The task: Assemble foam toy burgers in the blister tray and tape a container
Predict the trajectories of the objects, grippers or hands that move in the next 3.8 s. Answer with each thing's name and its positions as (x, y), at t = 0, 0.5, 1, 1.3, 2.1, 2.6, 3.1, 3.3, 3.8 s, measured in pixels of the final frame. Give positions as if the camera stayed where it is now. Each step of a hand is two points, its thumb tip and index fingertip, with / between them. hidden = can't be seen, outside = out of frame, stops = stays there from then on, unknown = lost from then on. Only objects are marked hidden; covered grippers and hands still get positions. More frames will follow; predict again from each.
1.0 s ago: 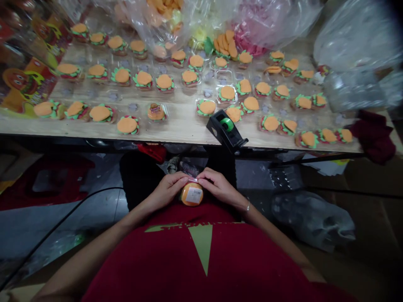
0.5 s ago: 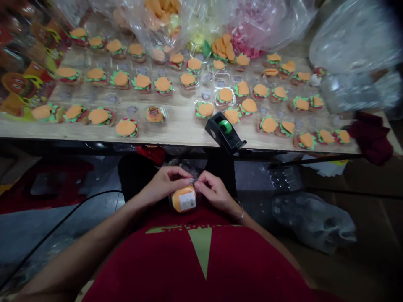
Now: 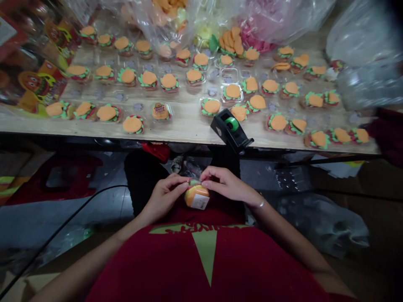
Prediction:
foam toy burger in clear plastic container: (196, 195) (198, 200) (202, 189) (206, 196) (209, 194) (207, 190) (213, 191) stops
left hand: (189, 184)/(193, 182) (193, 183)/(193, 190) (194, 181)/(195, 183) (197, 187)/(198, 188) (203, 182)/(200, 189) (192, 185)/(202, 173) (212, 178)/(205, 180) (211, 177)/(205, 180) (216, 177)/(213, 181)
right hand: (203, 183)/(203, 184) (199, 185)/(201, 189) (209, 177)/(207, 178) (213, 186)/(214, 188) (214, 184)/(215, 187) (212, 178)/(214, 181) (206, 186)/(208, 188) (226, 182)/(222, 182) (223, 188)/(219, 184)

